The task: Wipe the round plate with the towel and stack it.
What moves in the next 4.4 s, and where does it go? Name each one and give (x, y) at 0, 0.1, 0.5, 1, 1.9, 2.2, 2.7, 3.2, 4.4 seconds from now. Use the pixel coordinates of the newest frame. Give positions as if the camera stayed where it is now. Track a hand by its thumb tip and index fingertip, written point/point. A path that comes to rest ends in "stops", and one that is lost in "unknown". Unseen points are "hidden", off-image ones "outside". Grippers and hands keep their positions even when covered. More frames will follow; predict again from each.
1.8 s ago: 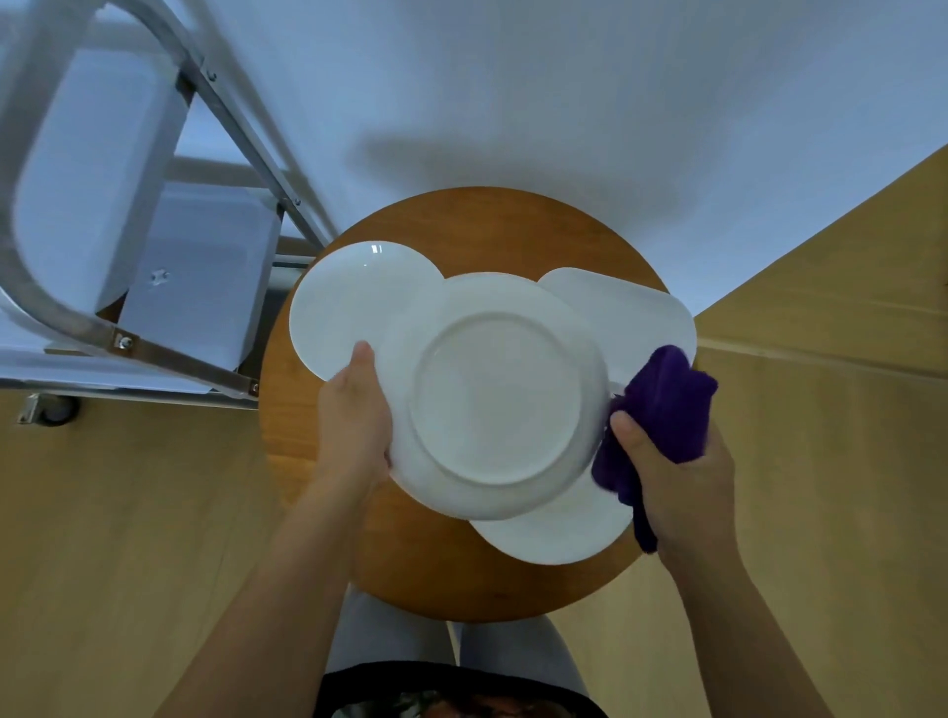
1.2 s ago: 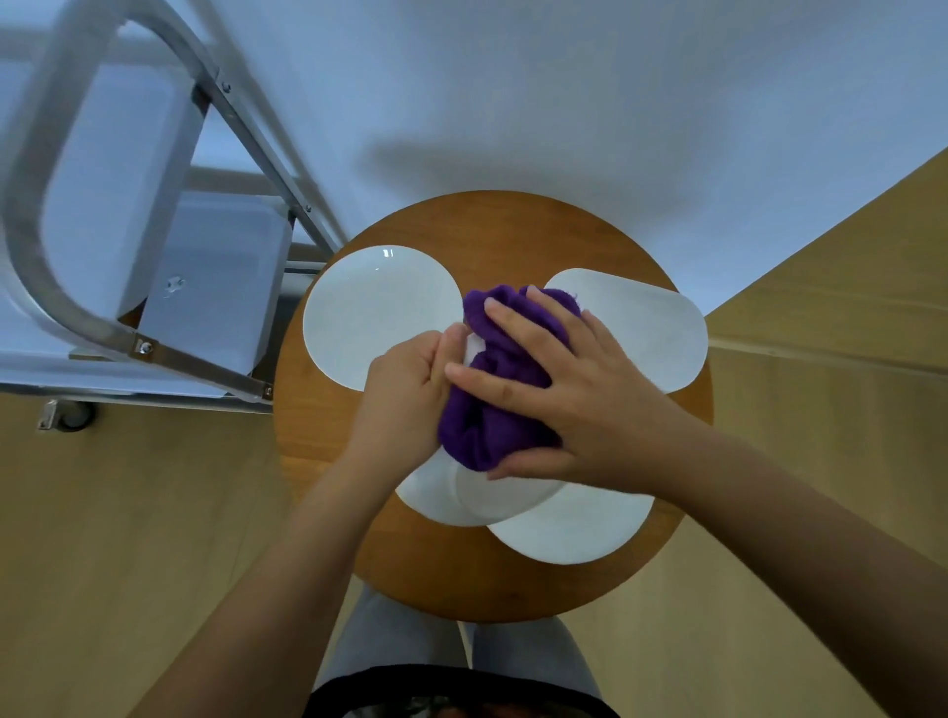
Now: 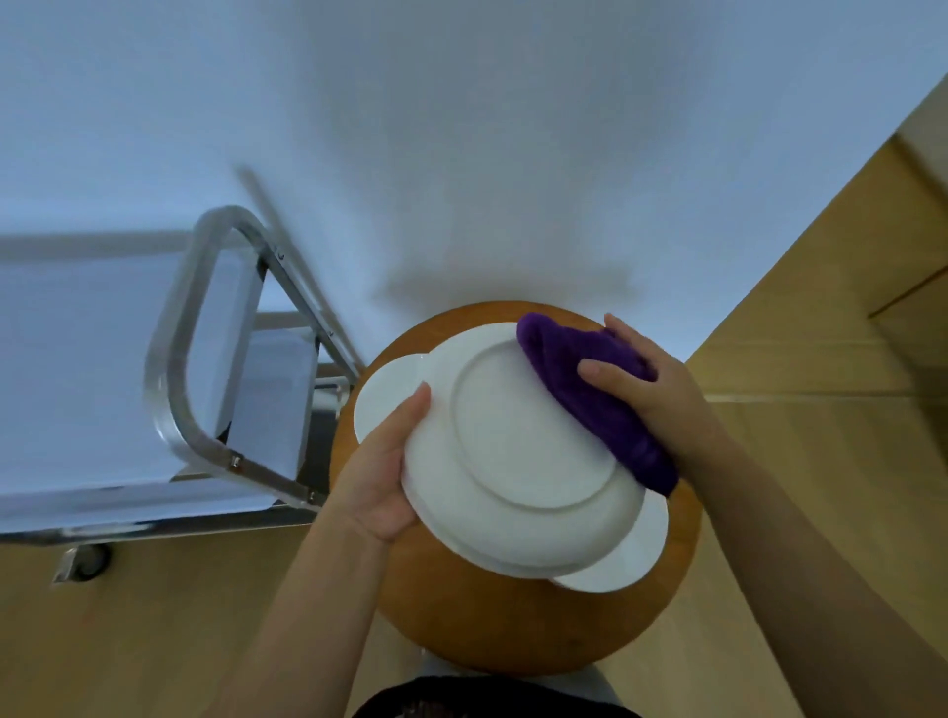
purple towel: (595, 394) (587, 402) (530, 438) (412, 382) (415, 462) (488, 515) (498, 489) (484, 471) (656, 519)
round white plate: (523, 449) (507, 445) (445, 397) (396, 397) (343, 400) (372, 383) (414, 406) (410, 399) (429, 403)
round white plate: (622, 549) (622, 549) (622, 549) (622, 549) (622, 549) (622, 549) (622, 549) (622, 549) (582, 501)
left hand: (441, 382)/(466, 385) (432, 380)/(456, 382) (426, 386)/(431, 374) (368, 367)/(407, 365) (344, 367)/(369, 365) (415, 416)/(405, 394) (432, 460)/(454, 431) (445, 469)/(446, 427) (524, 466)/(526, 476)
right hand: (574, 365)/(587, 319) (580, 367)/(607, 326) (535, 405)/(566, 390) (405, 371)/(412, 324) (414, 446)/(400, 437) (496, 466)/(493, 467) (515, 450)/(508, 454) (498, 436)/(490, 446) (668, 503)/(661, 499)

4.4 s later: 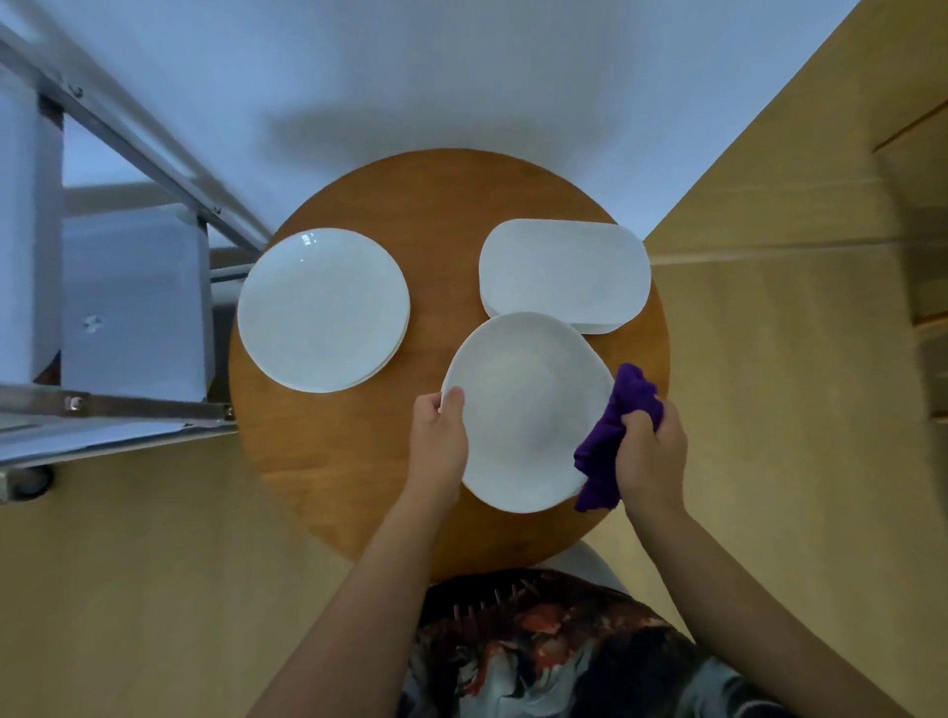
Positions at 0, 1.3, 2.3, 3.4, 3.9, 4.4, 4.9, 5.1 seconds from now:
purple towel: (612, 434) (521, 429) (546, 345) (629, 352) (641, 372) (486, 352) (556, 359) (596, 361)
round white plate: (527, 413) (510, 371) (511, 383) (528, 333) (484, 355) (463, 391) (452, 338) (497, 359)
left hand: (454, 382)/(458, 392) (405, 342)/(455, 348) (417, 338)/(454, 349) (385, 335)/(437, 343) (344, 338)/(384, 347) (384, 306)/(419, 369) (298, 335)/(351, 348) (359, 300)/(417, 328)
right hand: (627, 413)/(619, 411) (508, 472)/(488, 433) (533, 363)/(526, 311) (556, 380)/(569, 307) (601, 369)/(626, 334) (466, 399)/(432, 284) (528, 349)/(547, 288) (576, 327)/(566, 299)

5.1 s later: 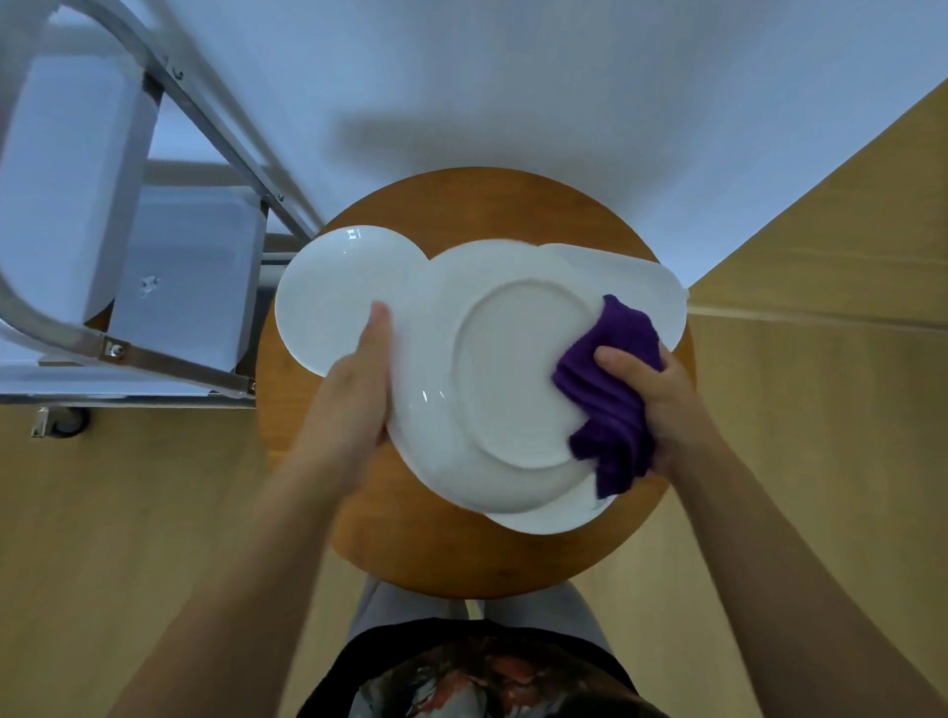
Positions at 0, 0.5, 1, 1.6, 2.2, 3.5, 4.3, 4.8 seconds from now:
purple towel: (610, 394) (611, 410) (578, 374) (461, 427) (467, 433) (412, 390) (556, 467) (607, 473)
round white plate: (512, 376) (504, 365) (508, 352) (458, 379) (421, 348) (362, 307) (351, 300) (351, 300)
round white plate: (551, 515) (551, 515) (551, 515) (551, 515) (551, 515) (551, 515) (454, 408) (519, 419)
left hand: (382, 292)/(435, 330) (449, 306)/(461, 282) (470, 343)/(495, 312) (401, 350)/(437, 328) (336, 328)/(362, 308) (343, 367)/(379, 326) (474, 442)/(451, 435) (459, 416)/(449, 425)
right hand: (594, 355)/(591, 327) (599, 360)/(590, 351) (595, 298)/(610, 268) (438, 428)/(435, 358) (478, 393)/(497, 355) (410, 312)/(411, 337) (579, 401)/(578, 407) (636, 413)/(643, 415)

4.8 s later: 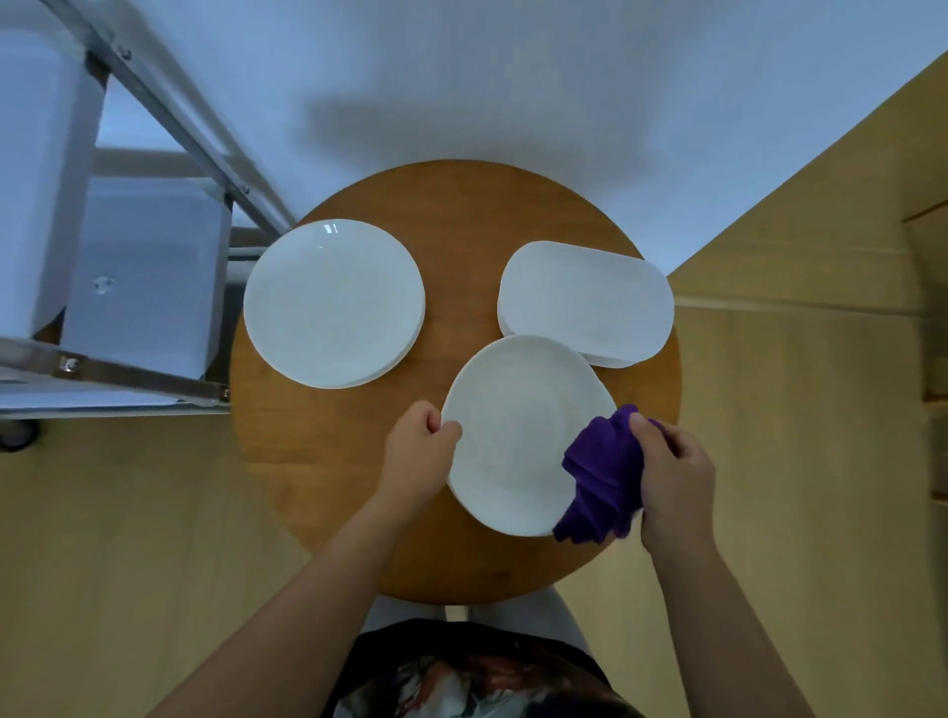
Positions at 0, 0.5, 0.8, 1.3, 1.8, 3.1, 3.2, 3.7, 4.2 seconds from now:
purple towel: (604, 474) (578, 434) (543, 358) (465, 431) (442, 364) (418, 413) (463, 393) (532, 390) (406, 205)
round white plate: (530, 435) (520, 450) (558, 447) (491, 358) (481, 369) (424, 289) (413, 291) (438, 280) (370, 297)
left hand: (451, 420)/(442, 431) (459, 406)/(484, 415) (455, 398)/(497, 403) (338, 311)/(401, 332) (281, 286)/(358, 327) (109, 174)/(296, 237) (121, 158)/(282, 216) (215, 218)/(319, 267) (101, 85)/(96, 243)
right hand: (632, 413)/(638, 415) (554, 436)/(590, 425) (523, 380)/(554, 349) (483, 470)/(482, 435) (362, 456)/(383, 402) (371, 546)/(346, 437) (442, 510)/(396, 429) (417, 414)/(447, 301) (298, 358)/outside

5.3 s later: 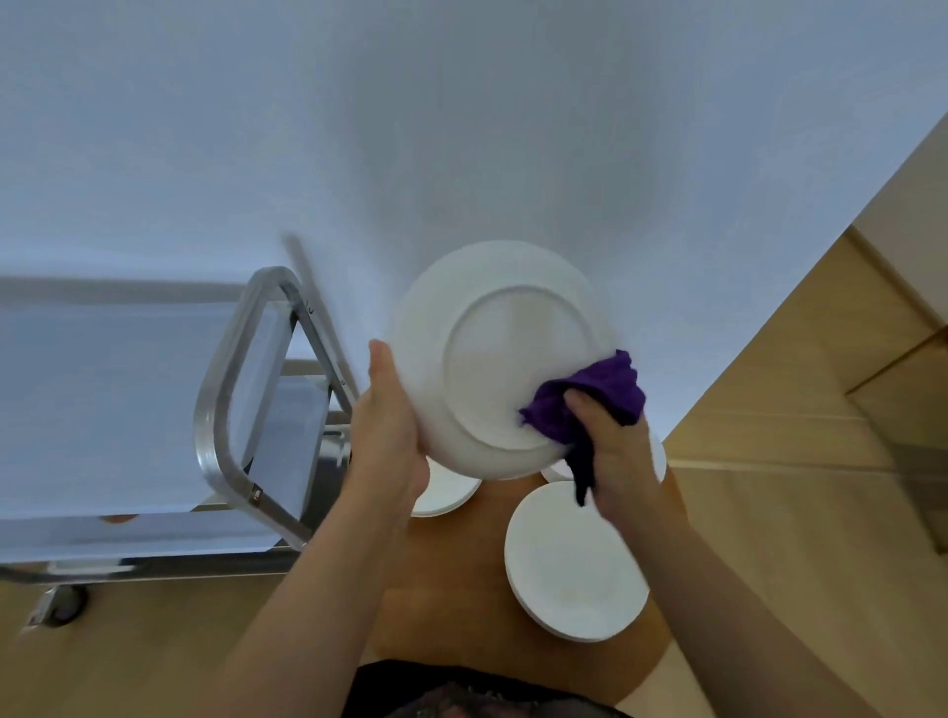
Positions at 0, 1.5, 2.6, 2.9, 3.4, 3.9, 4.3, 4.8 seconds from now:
purple towel: (588, 410) (547, 450) (656, 437) (590, 380) (492, 493) (522, 478) (521, 510) (585, 534)
round white plate: (504, 360) (485, 411) (522, 444) (520, 437) (459, 441) (419, 453) stops
left hand: (384, 335)/(424, 352) (466, 364)/(466, 374) (440, 402)/(457, 408) (446, 393)/(462, 395) (396, 400)/(410, 403) (374, 435)/(378, 445) (370, 450)/(361, 474) (445, 513)/(418, 522)
right hand: (553, 397)/(565, 375) (519, 477)/(528, 414) (622, 428)/(638, 414) (545, 435)/(549, 380) (493, 514)/(494, 525) (524, 466)/(521, 462) (523, 501)/(530, 492) (580, 525)/(593, 516)

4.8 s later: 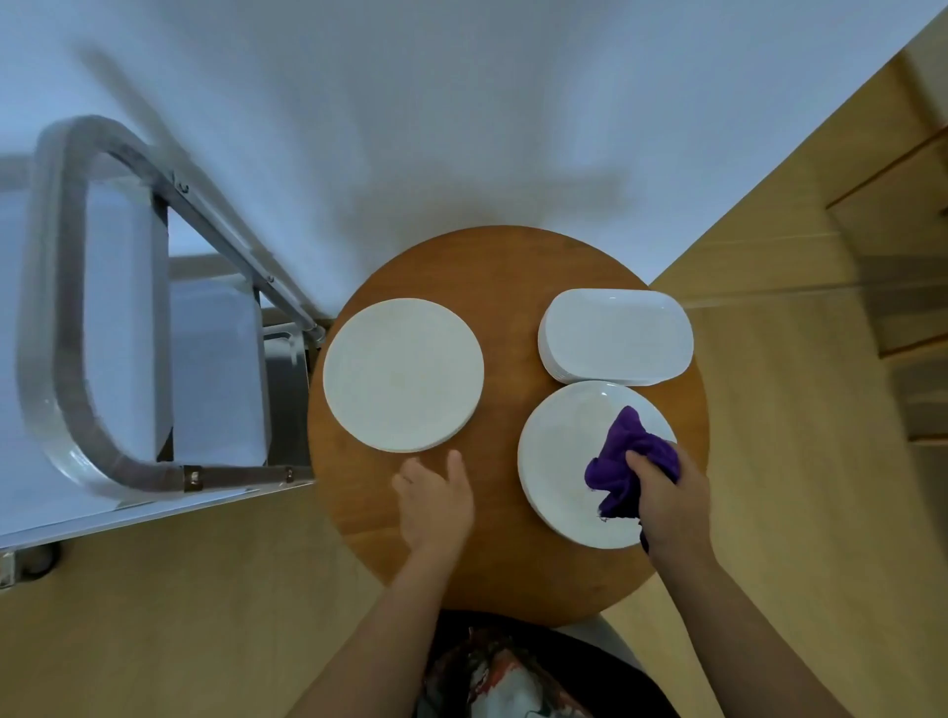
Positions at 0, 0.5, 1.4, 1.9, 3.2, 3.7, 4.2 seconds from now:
purple towel: (628, 460) (702, 480) (683, 476) (636, 400) (665, 324) (586, 466) (699, 320)
round white plate: (597, 463) (591, 463) (628, 462) (651, 439) (605, 387) (583, 336) (623, 338)
left hand: (449, 451)/(416, 459) (534, 484)/(535, 501) (570, 433)/(594, 435) (570, 397)/(585, 386) (445, 318)/(496, 359) (423, 271)/(503, 316) (471, 268)/(534, 301)
right hand: (622, 451)/(635, 437) (693, 468)/(703, 458) (634, 457)/(683, 416) (588, 405)/(610, 315) (639, 429)/(600, 301) (532, 589)/(520, 442) (629, 404)/(654, 260)

